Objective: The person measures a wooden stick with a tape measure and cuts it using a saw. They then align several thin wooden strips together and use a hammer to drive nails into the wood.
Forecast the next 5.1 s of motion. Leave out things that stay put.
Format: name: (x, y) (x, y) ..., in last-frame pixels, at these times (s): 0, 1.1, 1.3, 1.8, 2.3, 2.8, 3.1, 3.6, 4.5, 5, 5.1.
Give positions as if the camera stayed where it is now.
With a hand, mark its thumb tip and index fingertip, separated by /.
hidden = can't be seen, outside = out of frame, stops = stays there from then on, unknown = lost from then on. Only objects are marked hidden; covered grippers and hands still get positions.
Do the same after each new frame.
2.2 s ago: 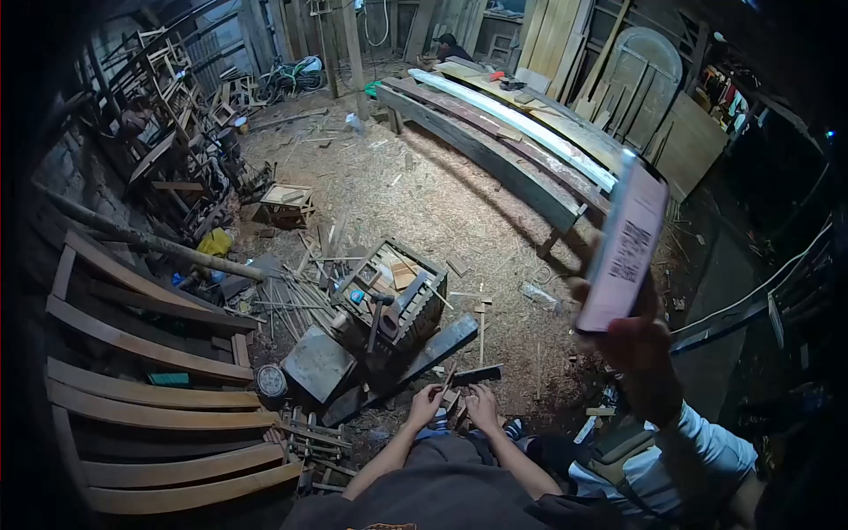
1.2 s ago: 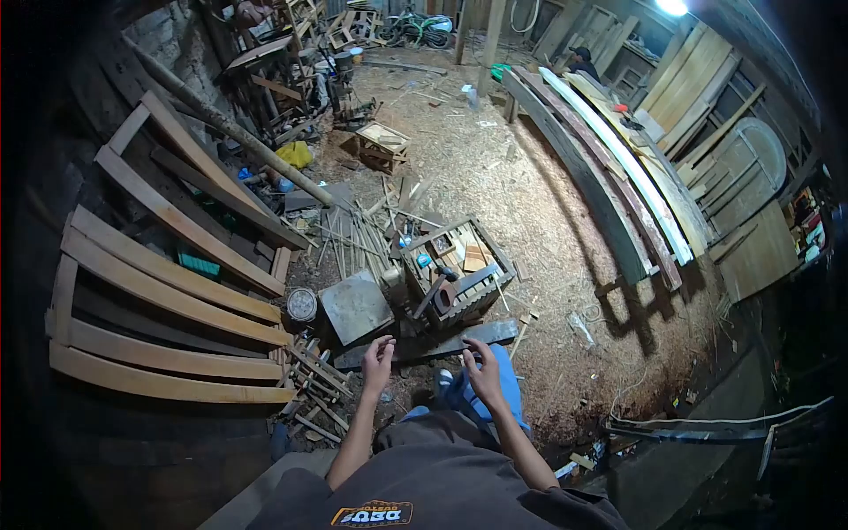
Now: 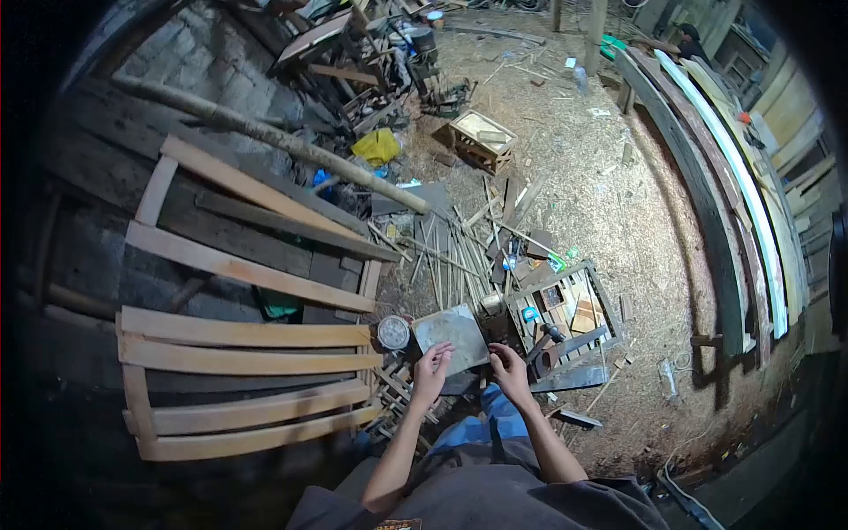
left hand: (448, 353)/(449, 345) (483, 260)/(491, 260) (492, 270)/(502, 269) (524, 313)/(529, 312) (526, 318)/(536, 310) (521, 322)/(534, 318) (519, 321)/(534, 319) (522, 318)/(536, 312) (528, 305)/(530, 304) (530, 302)/(534, 296) (527, 300)/(529, 294)
right hand: (493, 355)/(492, 345) (513, 315)/(523, 306) (517, 335)/(529, 328) (538, 348)/(545, 345) (527, 337)/(541, 335) (535, 334)/(550, 329) (541, 336)/(557, 328) (548, 332)/(565, 332) (528, 318)/(535, 313) (532, 314)/(539, 310) (532, 313)/(539, 310)

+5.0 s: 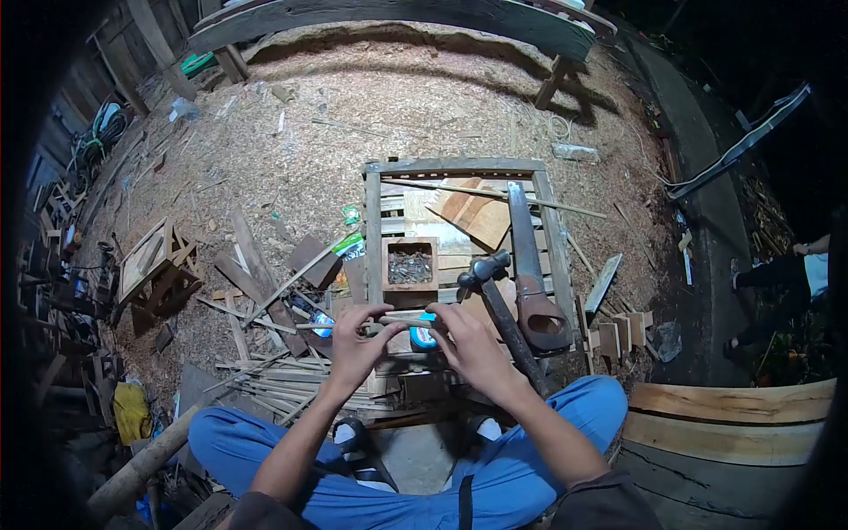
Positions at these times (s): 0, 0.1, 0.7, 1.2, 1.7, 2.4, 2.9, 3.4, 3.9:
short wooden stick: (408, 321) (405, 325) (409, 333) (427, 344) (427, 350) (426, 342) (425, 343) (421, 333) (406, 312)
left hand: (402, 326)/(390, 311) (393, 333)/(382, 321) (393, 344)/(386, 335) (418, 356)/(418, 344) (424, 364)/(422, 347) (417, 358)/(411, 341) (414, 356)/(409, 341) (410, 348)/(402, 333) (395, 326)/(391, 316)
right hand: (436, 333)/(433, 313) (434, 334)/(433, 313) (444, 347)/(443, 323) (448, 356)/(450, 322) (450, 354)/(451, 342) (454, 345)/(458, 334) (453, 339)/(455, 330) (461, 327)/(457, 319) (455, 314)/(454, 303)

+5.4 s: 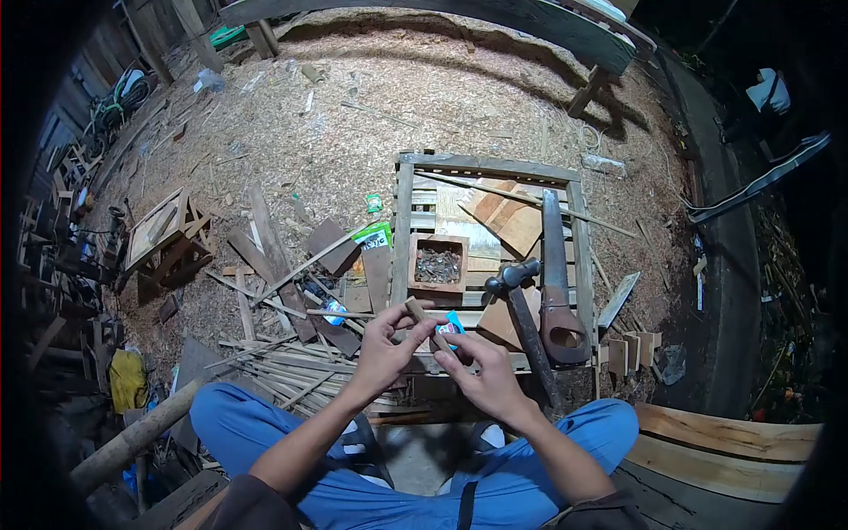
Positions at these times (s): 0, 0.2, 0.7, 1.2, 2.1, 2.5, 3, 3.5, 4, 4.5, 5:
short wooden stick: (427, 326) (432, 324) (422, 349) (439, 359) (456, 341) (459, 335) (425, 325) (408, 329) (424, 337) (425, 333) (423, 325)
blue tape measure: (448, 330) (448, 330) (448, 330) (448, 330) (448, 330) (448, 330) (448, 330) (443, 332) (449, 314) stops
ball-peen hammer: (523, 315) (523, 315) (523, 315) (523, 315) (521, 306) (520, 287) (507, 259) (506, 277) stops
left hand: (433, 322)/(437, 309) (441, 334)/(446, 321) (434, 361)/(440, 341) (431, 368)/(438, 349) (452, 350)/(451, 336) (455, 346)/(457, 329) (422, 335)/(420, 320) (401, 341)/(402, 321) (428, 364)/(420, 331) (409, 380)/(422, 319) (415, 380)/(431, 314)
right hand: (440, 357)/(441, 336) (440, 353)/(438, 343) (434, 376)/(431, 362) (443, 366)/(451, 348) (525, 331)/(536, 292) (515, 315)/(534, 288) (490, 311)/(495, 289) (442, 351)/(446, 316) (445, 363)/(457, 316) (459, 376)/(459, 330) (510, 329)/(525, 293)

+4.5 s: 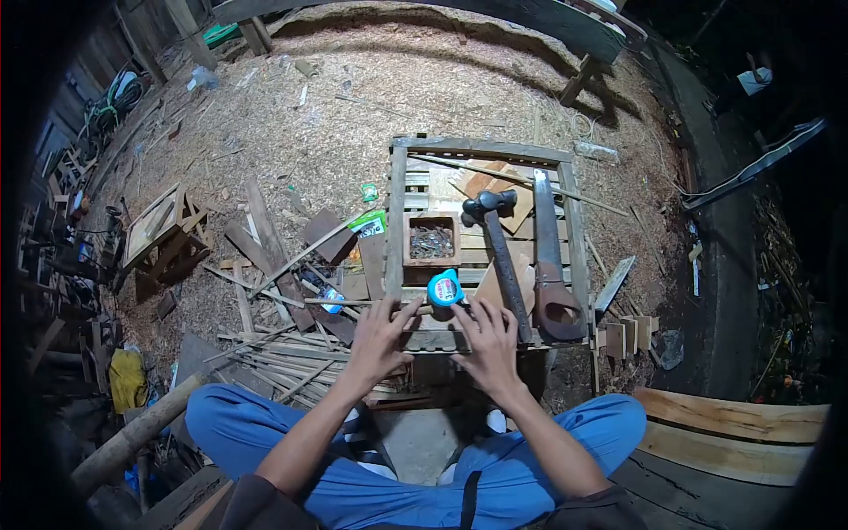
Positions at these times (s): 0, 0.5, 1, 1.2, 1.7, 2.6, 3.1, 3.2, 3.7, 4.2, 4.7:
short wooden stick: (421, 310) (420, 302) (431, 303) (432, 299) (422, 293) (481, 321) (511, 342) (525, 344) (593, 319) stops
ball-peen hammer: (501, 252) (503, 248) (486, 248) (483, 247) (465, 240) (468, 255) stops
hand saw with brown handle: (549, 254) (549, 254) (549, 254) (549, 254) (549, 254) (550, 259) (560, 295) (583, 303) (616, 319) (609, 315) (605, 324)
left hand: (407, 359)/(419, 295) (413, 358)/(428, 291) (427, 316)/(427, 293) (429, 314)/(428, 289) (422, 304)/(422, 281) (471, 333)/(475, 313) (504, 351)/(505, 338) (519, 353)/(520, 339) (581, 328)/(591, 312) (589, 329)/(599, 315) (596, 322)/(596, 318)
right hand: (457, 355)/(456, 306) (506, 305)/(520, 268) (467, 305)/(495, 266) (459, 308)/(490, 265) (447, 305)/(475, 256) (529, 343)/(552, 314) (567, 348)/(587, 328) (588, 352)/(608, 333) (610, 366)/(621, 357) (604, 363)/(613, 355) (602, 375)/(613, 363)

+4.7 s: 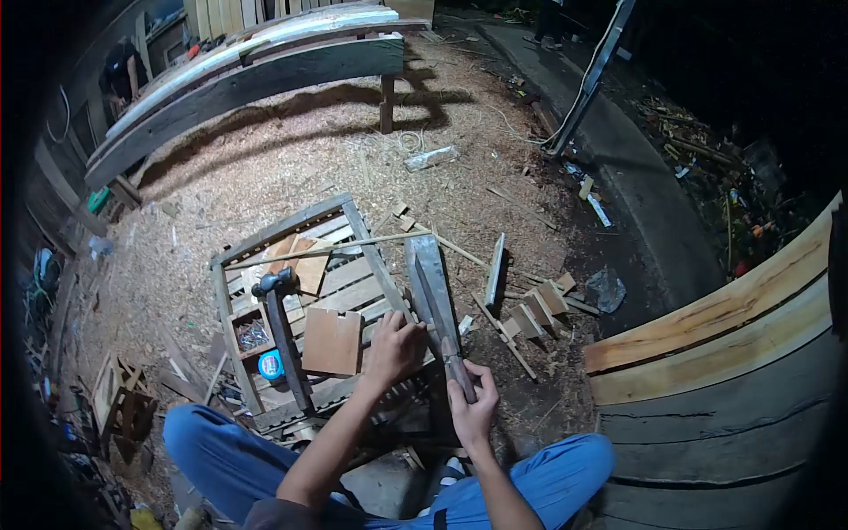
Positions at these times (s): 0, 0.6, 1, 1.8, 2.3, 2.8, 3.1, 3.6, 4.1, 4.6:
hand saw with brown handle: (443, 329) (427, 338) (430, 334) (430, 324) (437, 360) (441, 375) (431, 321) (439, 366) (439, 337) (432, 321)
right hand: (451, 383)/(463, 364) (421, 394)/(436, 381) (438, 388)/(445, 381) (440, 366)/(447, 359) (453, 408)/(459, 402) (458, 430)/(465, 422) (441, 359)/(445, 354) (452, 419)/(461, 409) (454, 379)/(457, 374) (445, 361)/(450, 359)

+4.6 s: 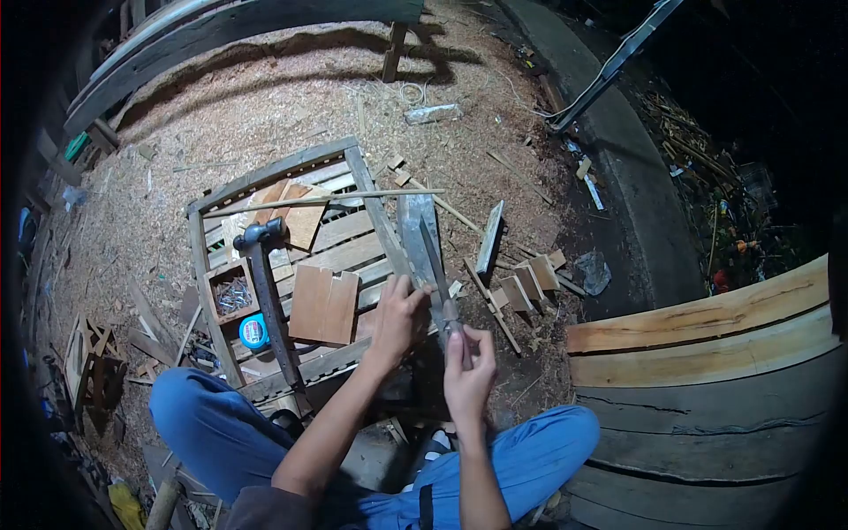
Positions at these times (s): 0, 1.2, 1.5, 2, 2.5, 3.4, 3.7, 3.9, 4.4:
short wooden stick: (429, 289) (431, 301) (424, 301) (426, 303) (422, 308) (419, 301) stops
hand saw with brown handle: (444, 291) (452, 334) (442, 333) (443, 334) (442, 344) (435, 309) (434, 306) (435, 322) (435, 323)
left hand: (423, 312)/(431, 295) (427, 312)/(421, 298) (415, 319)/(414, 296) (422, 315)/(423, 302) (420, 313)/(417, 304) (417, 311)/(412, 300) (416, 307)/(409, 301) (411, 309)/(406, 303) (407, 318)/(412, 299)
right hand: (459, 338)/(463, 336) (463, 392)/(467, 381) (456, 391)/(461, 378) (454, 396)/(458, 384) (452, 405)/(457, 394) (440, 366)/(445, 356) (439, 363)/(445, 353) (444, 374)/(451, 363) (446, 376)/(452, 367)

